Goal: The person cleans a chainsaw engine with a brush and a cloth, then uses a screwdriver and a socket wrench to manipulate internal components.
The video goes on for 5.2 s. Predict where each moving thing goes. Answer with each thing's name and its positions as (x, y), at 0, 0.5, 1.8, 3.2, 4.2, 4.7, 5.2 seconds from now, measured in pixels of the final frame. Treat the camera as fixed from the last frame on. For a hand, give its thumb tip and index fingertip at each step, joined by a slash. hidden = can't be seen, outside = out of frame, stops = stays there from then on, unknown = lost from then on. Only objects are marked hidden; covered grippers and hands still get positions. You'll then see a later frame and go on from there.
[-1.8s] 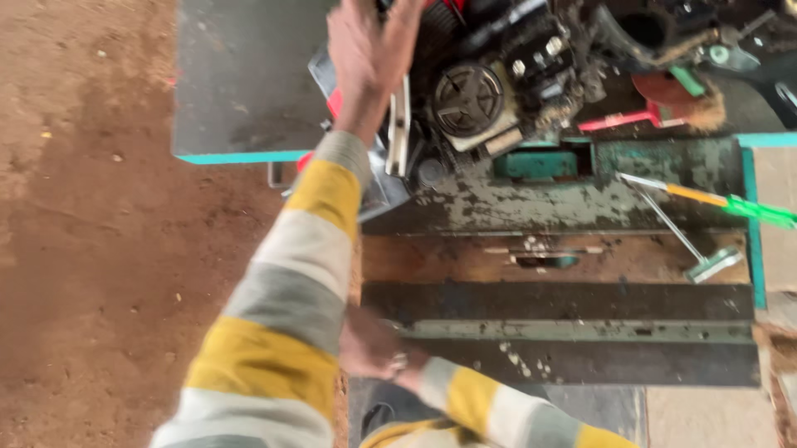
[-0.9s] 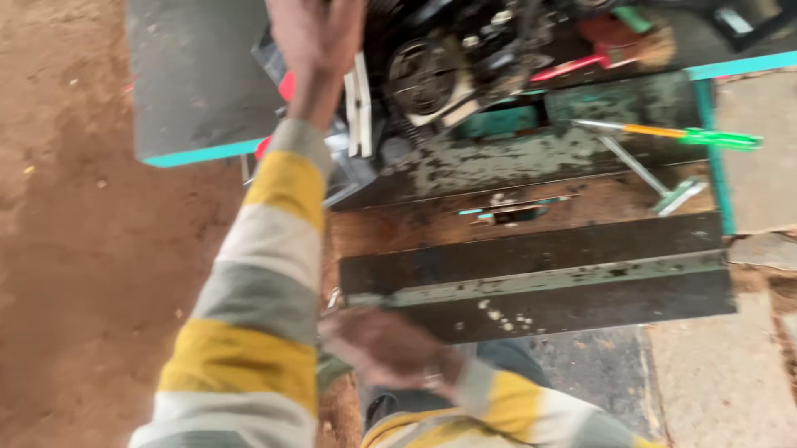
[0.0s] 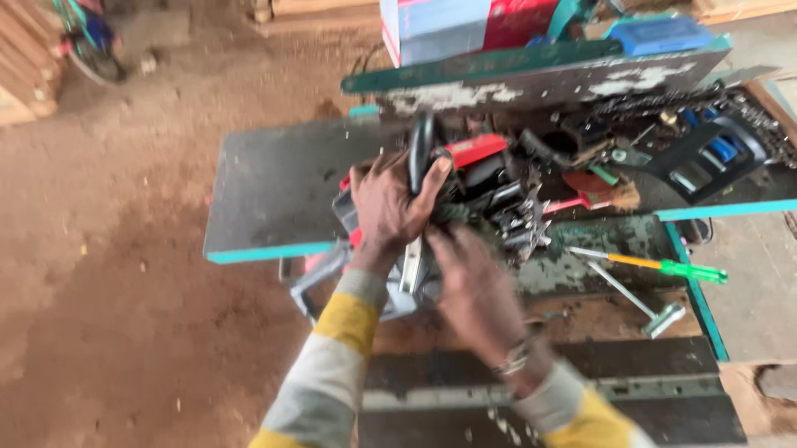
red and black chainsaw body: (436, 205) (431, 208) (449, 192) (450, 207) (440, 201) (440, 215) (442, 211)
green cloth: (446, 218) (442, 239) (455, 222) (518, 386) stops
red-handled brush: (588, 200) (588, 200) (588, 200) (591, 248) (520, 157) (543, 171) (511, 178)
left hand: (449, 169)/(428, 167) (437, 164)/(423, 174) (449, 162)/(441, 157) (436, 157)/(428, 164) (446, 162)/(434, 168) (445, 161)/(434, 163) (446, 163)/(434, 173)
right hand: (450, 275)/(439, 224) (438, 280)/(442, 259) (469, 204)/(467, 178) (589, 257)/(606, 236) (503, 161)/(510, 163) (511, 171)/(522, 173) (488, 169)/(500, 169)

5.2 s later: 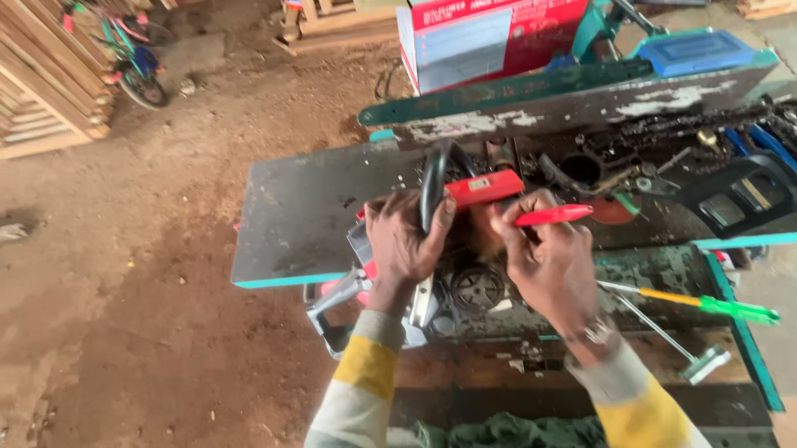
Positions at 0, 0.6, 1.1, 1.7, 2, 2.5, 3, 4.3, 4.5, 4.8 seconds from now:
red and black chainsaw body: (448, 251) (441, 252) (433, 264) (432, 261) (434, 255) (452, 242) (443, 252) (443, 245) (443, 250) (436, 262)
red-handled brush: (523, 220) (654, 212) (516, 210) (490, 259) (587, 173) (620, 191) (474, 243) (493, 268) (485, 239) (430, 296)
left hand: (452, 203)/(441, 209) (449, 201)/(438, 211) (446, 204)/(436, 205) (446, 203)/(434, 201) (446, 202)/(438, 209) (453, 198)/(441, 197) (451, 196)/(449, 193) (448, 205)/(450, 185) (449, 192)/(446, 191) (458, 212)/(473, 179)
right hand: (497, 212)/(509, 212) (607, 215)/(611, 209) (520, 216)/(506, 212) (504, 242)/(486, 239) (591, 186)/(582, 192) (569, 205)/(580, 201) (469, 229)/(476, 232) (469, 257)/(471, 256) (499, 244)/(499, 239) (472, 272)/(461, 264)

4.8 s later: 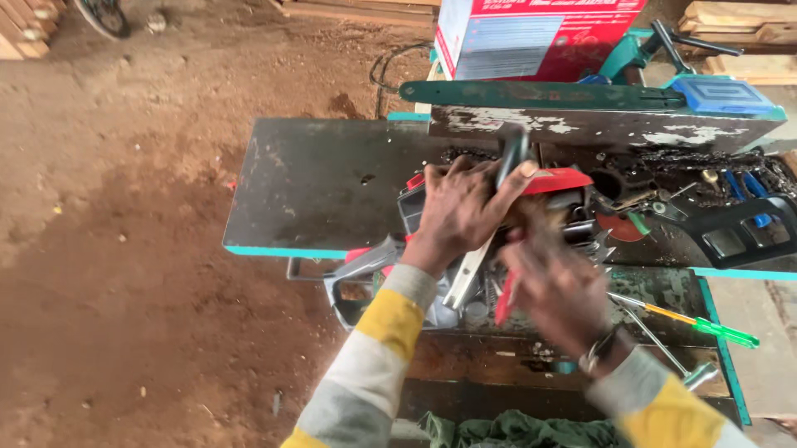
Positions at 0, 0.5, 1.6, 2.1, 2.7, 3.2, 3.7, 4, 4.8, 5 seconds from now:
red and black chainsaw body: (486, 243) (481, 236) (499, 241) (503, 234) (513, 237) (508, 238) (493, 241) (504, 240) (504, 240) (503, 247)
red-handled brush: (513, 268) (525, 243) (618, 206) (629, 215) (618, 242) (538, 301) (484, 333) (439, 288) (450, 282) (427, 287)
left hand: (520, 194)/(535, 165) (518, 199)/(540, 163) (527, 186)/(529, 164) (530, 183)/(511, 181) (527, 179)/(516, 169) (514, 180)/(505, 168) (483, 213)/(506, 167) (530, 186)/(512, 169) (545, 201)/(532, 177) (548, 205)/(545, 177)
right hand: (529, 255)/(520, 245) (539, 255)/(526, 227) (589, 207)/(596, 204) (615, 212)/(613, 212) (561, 257)/(559, 251) (543, 277)/(543, 271) (475, 298)/(477, 306) (459, 297)/(438, 276) (450, 309)/(441, 288) (434, 328)/(410, 311)

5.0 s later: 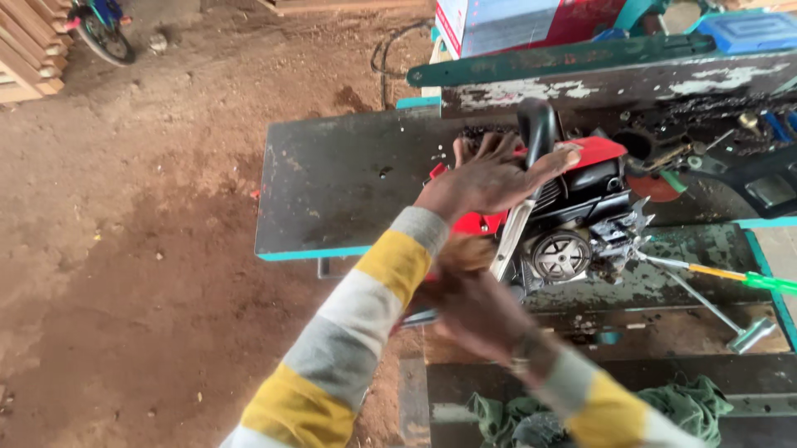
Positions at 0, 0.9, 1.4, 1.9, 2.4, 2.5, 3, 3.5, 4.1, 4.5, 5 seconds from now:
red and black chainsaw body: (523, 218) (527, 215) (535, 200) (543, 200) (547, 204) (544, 205) (548, 213) (534, 203) (522, 214) (535, 206) (549, 207)
red-handled brush: (448, 268) (538, 279) (559, 308) (563, 295) (627, 253) (583, 236) (533, 296) (584, 319) (637, 305) (536, 316) (617, 234)
left hand: (567, 168)/(561, 139) (563, 166)/(533, 148) (540, 168)/(576, 147) (557, 159)/(548, 142) (564, 152)/(552, 139) (563, 152)/(551, 140) (569, 155)/(559, 141) (547, 156)/(539, 141) (513, 164)/(515, 158) (535, 151)/(521, 146) (550, 165)/(547, 140)
right hand: (460, 307)/(434, 293) (524, 280)/(521, 281) (550, 312)/(543, 306) (554, 299)/(546, 297) (594, 248)/(585, 243) (569, 231)/(565, 224) (536, 316)/(538, 291) (568, 329)/(559, 314) (626, 302)/(622, 288) (544, 324)/(541, 316) (616, 234)/(614, 230)

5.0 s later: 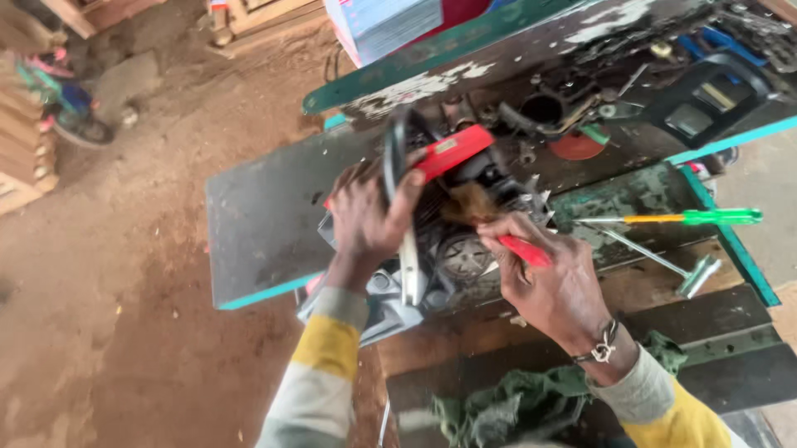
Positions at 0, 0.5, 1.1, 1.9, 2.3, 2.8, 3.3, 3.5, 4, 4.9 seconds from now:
red and black chainsaw body: (430, 218) (420, 210) (415, 217) (424, 207) (437, 209) (434, 212) (432, 215) (427, 201) (413, 215) (403, 236)
red-handled brush: (498, 230) (466, 194) (511, 189) (505, 206) (561, 258) (515, 312) (546, 304) (500, 289) (570, 240) (438, 337)
left hand: (415, 180)/(415, 153) (412, 161)/(414, 144) (409, 165)/(410, 154) (413, 164)/(413, 149) (414, 159)/(414, 145) (402, 157)/(406, 151) (395, 162)/(396, 140) (386, 153)/(392, 144) (391, 161)/(368, 159) (394, 187)/(399, 159)
right hand: (496, 231)/(495, 227) (479, 200)/(462, 196) (545, 182)/(524, 182) (502, 205)/(504, 198) (521, 273)/(523, 264) (518, 301)/(518, 291) (524, 299)/(533, 293) (506, 286)/(507, 278) (531, 255)/(532, 241) (428, 366)/(438, 358)

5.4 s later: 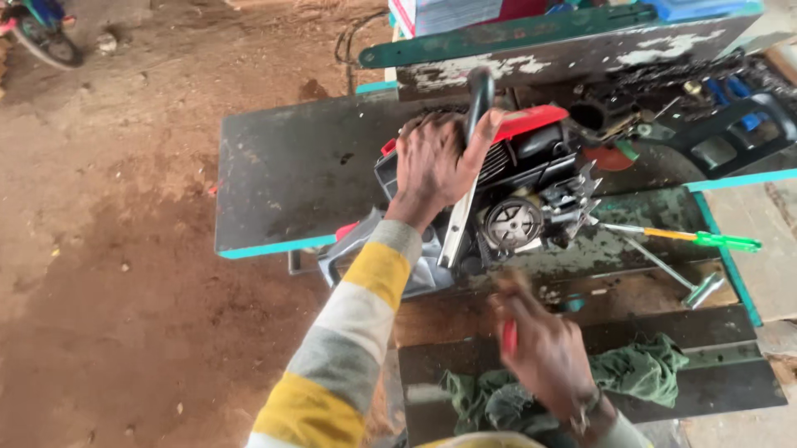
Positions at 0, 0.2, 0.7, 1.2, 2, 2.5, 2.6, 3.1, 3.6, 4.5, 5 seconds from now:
red and black chainsaw body: (479, 187) (487, 185) (495, 192) (492, 187) (497, 190) (501, 184) (503, 187) (498, 193) (497, 192) (487, 188) (486, 179)
red-handled brush: (508, 314) (486, 293) (605, 214) (735, 197) (716, 148) (642, 217) (618, 235) (579, 282) (570, 277) (692, 219) (636, 191)
left hand: (493, 126)/(464, 143) (498, 122)/(463, 138) (500, 174)/(479, 135) (486, 165)/(490, 120) (482, 167)/(486, 123) (486, 160)/(490, 119) (487, 159)/(492, 119) (484, 162)/(487, 123) (485, 162)/(484, 126) (474, 153)/(478, 119) (473, 153)/(475, 121)
right hand: (502, 317)/(495, 297) (503, 304)/(485, 271) (605, 210)/(593, 205) (696, 198)/(691, 193) (675, 165)/(665, 165) (632, 221)/(625, 222) (607, 240)/(601, 239) (551, 294)/(546, 282) (564, 268)/(567, 258) (662, 221)/(659, 213) (633, 192)/(633, 189)

